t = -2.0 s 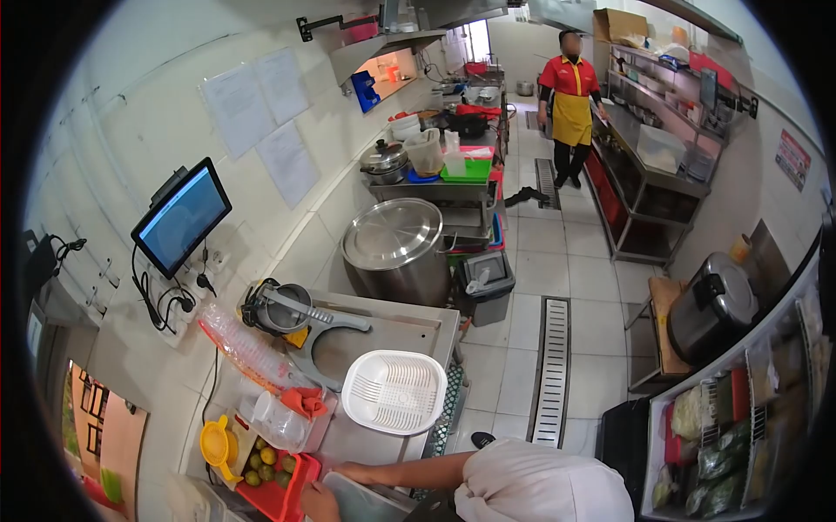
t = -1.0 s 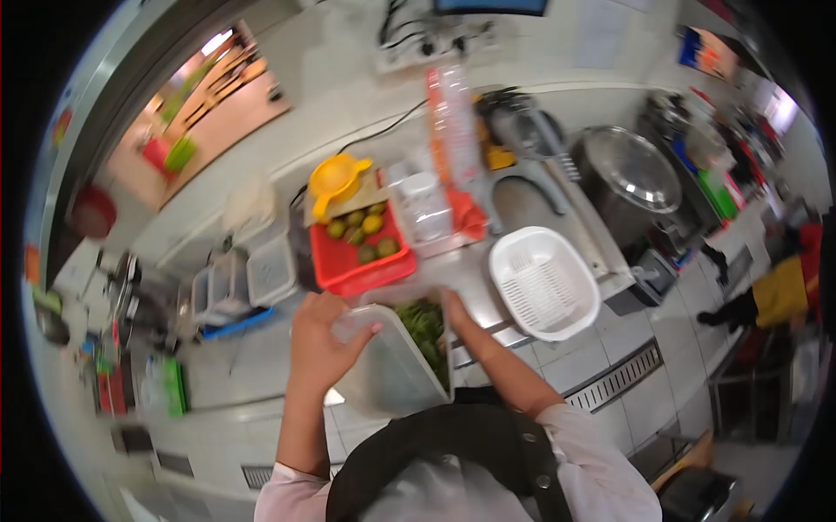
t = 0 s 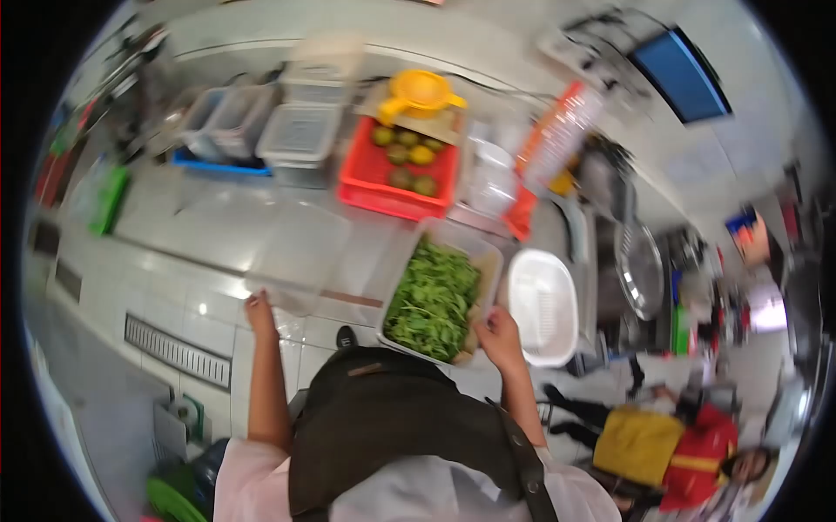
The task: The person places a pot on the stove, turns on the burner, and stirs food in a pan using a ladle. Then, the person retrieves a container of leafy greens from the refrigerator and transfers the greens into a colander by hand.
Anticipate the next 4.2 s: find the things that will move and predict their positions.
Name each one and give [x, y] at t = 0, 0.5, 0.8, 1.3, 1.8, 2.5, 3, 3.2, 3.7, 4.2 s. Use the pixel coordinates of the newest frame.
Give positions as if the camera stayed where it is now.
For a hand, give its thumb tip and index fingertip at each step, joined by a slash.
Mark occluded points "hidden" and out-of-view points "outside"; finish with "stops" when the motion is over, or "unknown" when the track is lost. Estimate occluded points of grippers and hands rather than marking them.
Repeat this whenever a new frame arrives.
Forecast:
handful of leafy greens: hidden hidden [446, 286] [462, 261] [560, 300] [534, 305] stops
handful of leafy greens: hidden hidden hidden hidden hidden hidden hidden [440, 278] [457, 280] [582, 302]
left hand: [263, 290]/[258, 293] [347, 278]/[316, 249] [345, 293]/[332, 269] [369, 288]/[364, 264] [377, 287]/[374, 266] [412, 306]/[409, 279] [417, 332]/[399, 286] [415, 334]/[401, 291] [437, 329]/[421, 261] [437, 328]/[423, 265]
right hand: [476, 323]/[485, 317] [430, 338]/[419, 293] [443, 318]/[430, 298] [468, 278]/[471, 252] [564, 303]/[566, 287] [539, 343]/[544, 339] [424, 299]/[421, 270] [430, 299]/[424, 280] [480, 285]/[474, 272] [590, 308]/[587, 294]

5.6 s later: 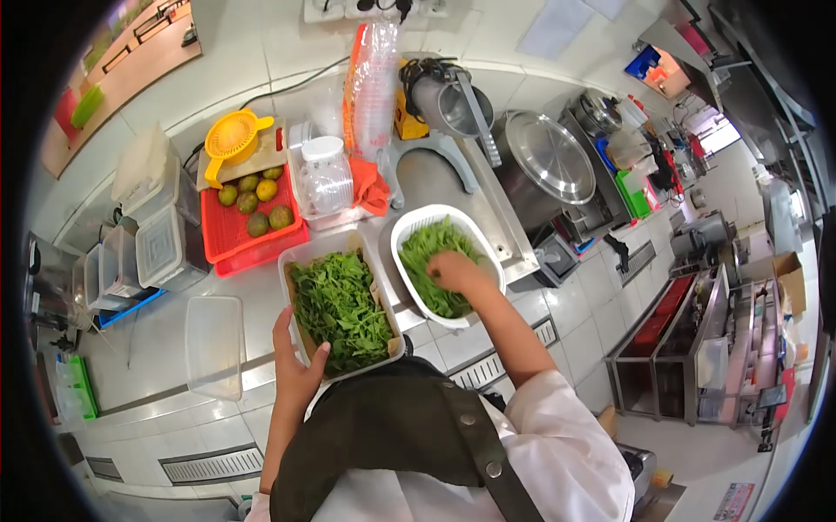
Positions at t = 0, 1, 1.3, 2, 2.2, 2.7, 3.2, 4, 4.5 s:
clear plastic container of leafy greens: [341, 308] [339, 306] [339, 306] [339, 306] [336, 302] [337, 295] [350, 300] [499, 495] [545, 520]
translucent plastic lid: [214, 346] [213, 348] [208, 364] [348, 297] [335, 297] [334, 291] [345, 295] [502, 498] outside
left hand: [322, 349]/[289, 312] [207, 383]/[192, 398] [200, 409]/[203, 410] [286, 348]/[279, 341] [290, 327]/[283, 327] [291, 314]/[291, 324] [276, 279]/[279, 284] [541, 498]/[544, 490] [582, 517]/[585, 512]
right hand: [435, 273]/[431, 268] [416, 265]/[410, 248] [396, 280]/[390, 271] [380, 278]/[383, 263] [369, 278]/[374, 265] [364, 268]/[372, 272] [370, 270]/[371, 266] [499, 517]/[492, 509] outside

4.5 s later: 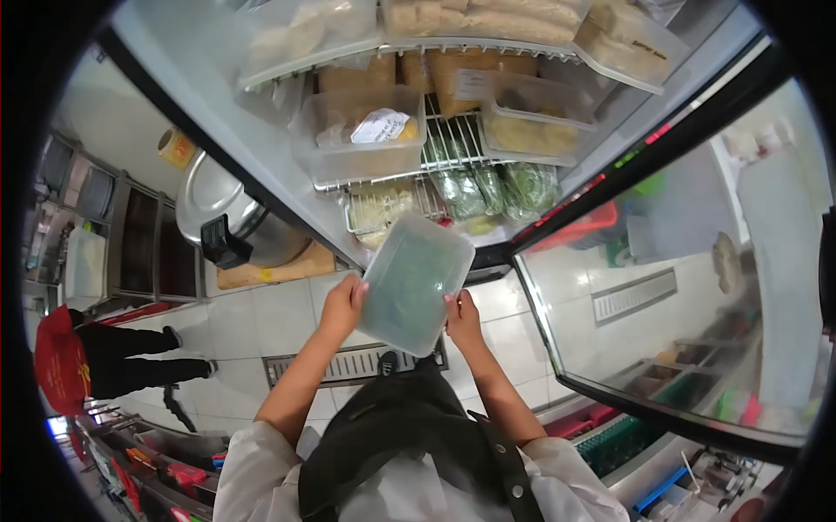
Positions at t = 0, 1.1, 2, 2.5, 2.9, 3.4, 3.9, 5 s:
clear plastic container of leafy greens: [414, 284] [394, 215] [392, 213] [392, 213] hidden hidden hidden hidden
translucent plastic lid: [414, 282] [394, 210] [390, 204] [390, 204] hidden hidden hidden hidden
white plastic colander: outside outside outside outside outside outside [443, 471] [423, 391]
glass refrigerator door: [673, 281] [673, 281] [713, 333] [648, 355] [524, 213] [542, 157] [542, 157] hidden
left hand: [366, 286]/[357, 290] [387, 240]/[378, 201] [394, 364]/[401, 342] [400, 498]/[425, 473] [320, 349]/[299, 302] [417, 457]/[425, 429] [399, 490]/[399, 452] [450, 422]/[425, 425]
right hand: [449, 296]/[452, 302] [421, 273]/[424, 273] [655, 465]/[660, 452] [483, 512]/[491, 506] outside outside [475, 504]/[481, 486] [498, 315]/[496, 314]

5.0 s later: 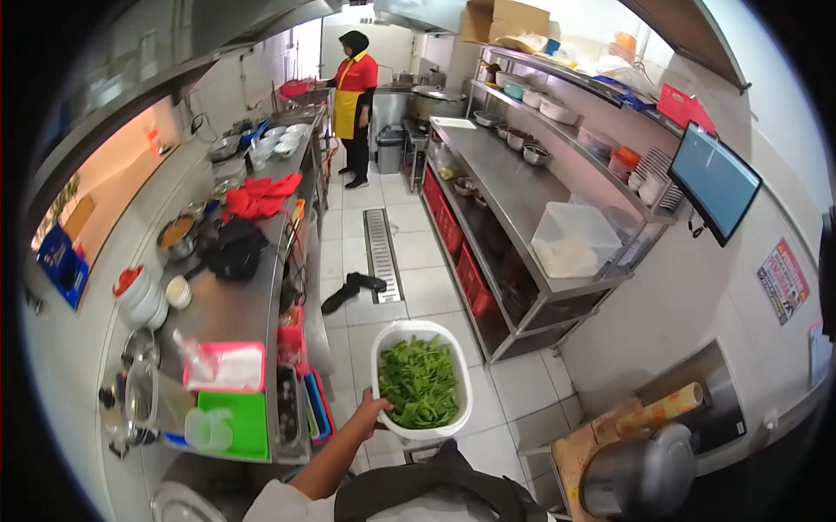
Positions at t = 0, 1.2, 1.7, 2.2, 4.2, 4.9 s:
white plastic colander: [421, 380] [425, 141] [488, 139] hidden hidden hidden
small dark flat object: hidden hidden hidden hidden [291, 232] [316, 236]
left hand: [390, 405]/[380, 388] [414, 140]/[405, 142] [455, 118]/[457, 127] [378, 160]/[373, 168] [298, 224]/[291, 229] [327, 229]/[318, 233]
right hand: [490, 462]/[487, 465] [467, 142]/[464, 146] [497, 133]/[503, 136] [413, 102]/[412, 101] [363, 150]/[362, 152] [300, 239]/[310, 248]

